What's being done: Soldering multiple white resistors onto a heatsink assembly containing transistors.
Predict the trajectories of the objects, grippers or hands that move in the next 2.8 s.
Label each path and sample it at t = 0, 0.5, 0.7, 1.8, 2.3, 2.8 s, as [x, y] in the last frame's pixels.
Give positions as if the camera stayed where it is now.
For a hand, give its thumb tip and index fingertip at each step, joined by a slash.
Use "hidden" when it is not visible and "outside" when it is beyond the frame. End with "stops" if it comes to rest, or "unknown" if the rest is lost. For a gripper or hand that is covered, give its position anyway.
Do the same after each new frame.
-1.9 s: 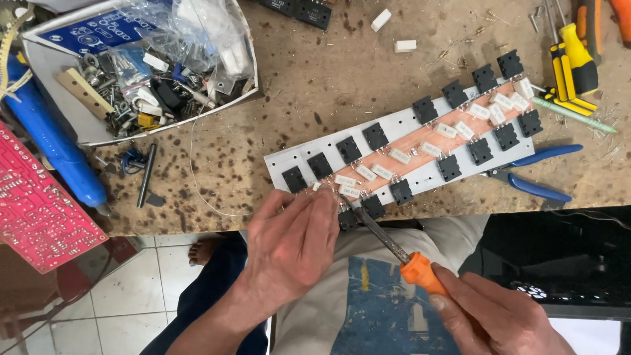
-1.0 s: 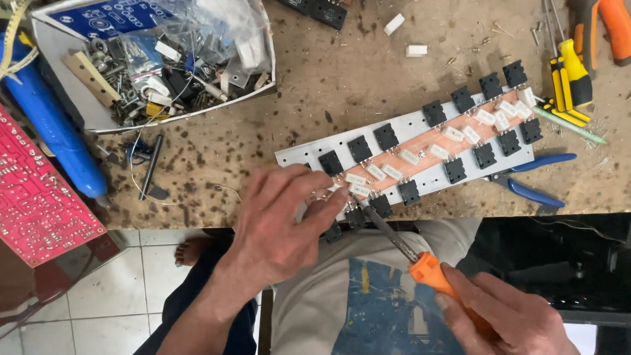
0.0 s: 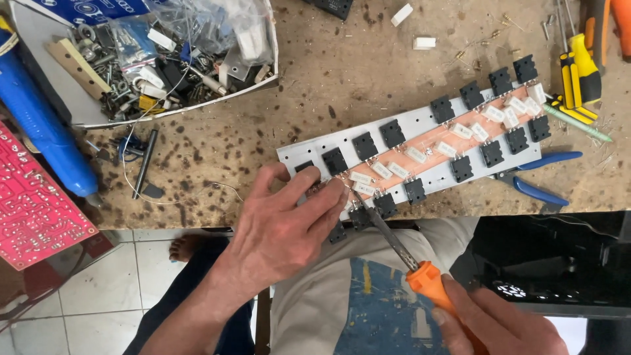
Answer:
orange-handled soldering iron: [425, 279] [419, 282] [426, 284] [452, 256] stops
right hand: [442, 311]/[443, 281] [436, 327]/[434, 289] [450, 332]/[439, 292] [476, 292]/[468, 247] [474, 296]/[464, 244] [476, 311]/[464, 246]

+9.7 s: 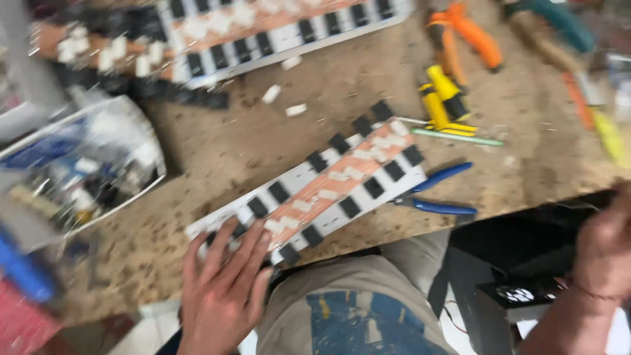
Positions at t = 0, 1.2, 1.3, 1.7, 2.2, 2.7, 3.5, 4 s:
left hand: [271, 266]/[270, 233] [275, 258]/[261, 216] [254, 262]/[239, 222] [220, 280]/[211, 243] [202, 282]/[196, 246] [226, 268]/[220, 255] [321, 284]/[317, 280] [322, 286]/[314, 278]
right hand: outside [577, 137]/[595, 121] [583, 130]/[600, 115] [387, 55]/[379, 62] [364, 64]/[380, 71] [398, 102]/[386, 105] [340, 284]/[330, 265] [338, 278]/[326, 270]

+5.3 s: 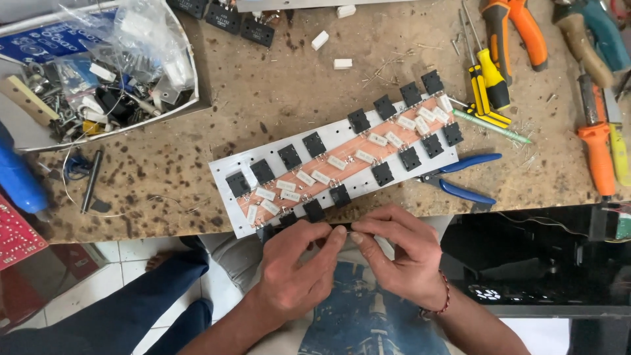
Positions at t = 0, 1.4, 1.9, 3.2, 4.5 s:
small resistor with thin wire leads: [348, 229] [345, 212] [329, 232] [351, 197] [360, 186]
left hand: [336, 249]/[342, 235] [327, 197]/[343, 184] [321, 218]/[327, 210] [220, 191]/[200, 150] [230, 193]/[227, 171]
right hand: [354, 236]/[356, 226] [355, 222]/[355, 217] [345, 235]/[343, 232] [362, 206]/[361, 196] [365, 187]/[367, 182]

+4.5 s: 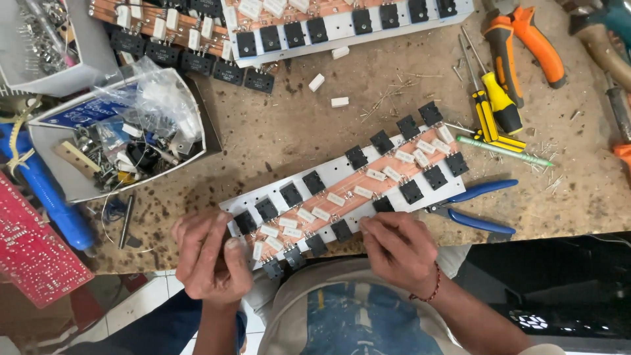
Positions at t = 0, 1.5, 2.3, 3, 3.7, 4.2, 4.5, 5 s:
small resistor with thin wire leads: [358, 223] [327, 251] [342, 226] [334, 219] [334, 215] [331, 213] [335, 212] hidden
left hand: [230, 238]/[227, 218] [330, 259]/[322, 235] [320, 226]/[339, 221] [320, 213]/[327, 214] [320, 208]/[332, 209] [323, 206]/[333, 209] [323, 207]/[333, 207] [319, 204]/[324, 192]
right hand: [364, 224]/[364, 219] [337, 264]/[336, 255] [350, 235]/[348, 226] [343, 218]/[337, 213] [346, 219]/[344, 209] [343, 219]/[340, 209] [354, 215]/[342, 206] [353, 215]/[340, 205]

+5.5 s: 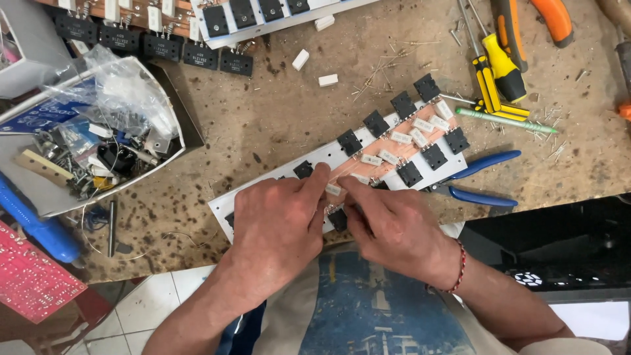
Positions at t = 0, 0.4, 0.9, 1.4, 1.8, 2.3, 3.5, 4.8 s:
blue-handled flush cutters: [452, 184] [452, 184] [452, 184] [452, 184] [452, 184] [452, 184] [478, 256] [410, 256]
small resistor with thin wire leads: hidden hidden hidden hidden hidden [330, 213] [394, 235] [399, 239]
left hand: [322, 199]/[324, 169] [324, 200]/[323, 175] [321, 205]/[317, 181] [320, 216]/[308, 205] [310, 201]/[297, 187] [318, 202]/[325, 203] [381, 254]/[388, 233] [387, 256]/[393, 235]
right hand: [354, 203]/[343, 178] [353, 203]/[340, 180] [345, 214]/[329, 192] [330, 204]/[315, 195] [338, 207]/[333, 204] [365, 223]/[358, 215] [458, 272]/[462, 234] [400, 265]/[403, 266]

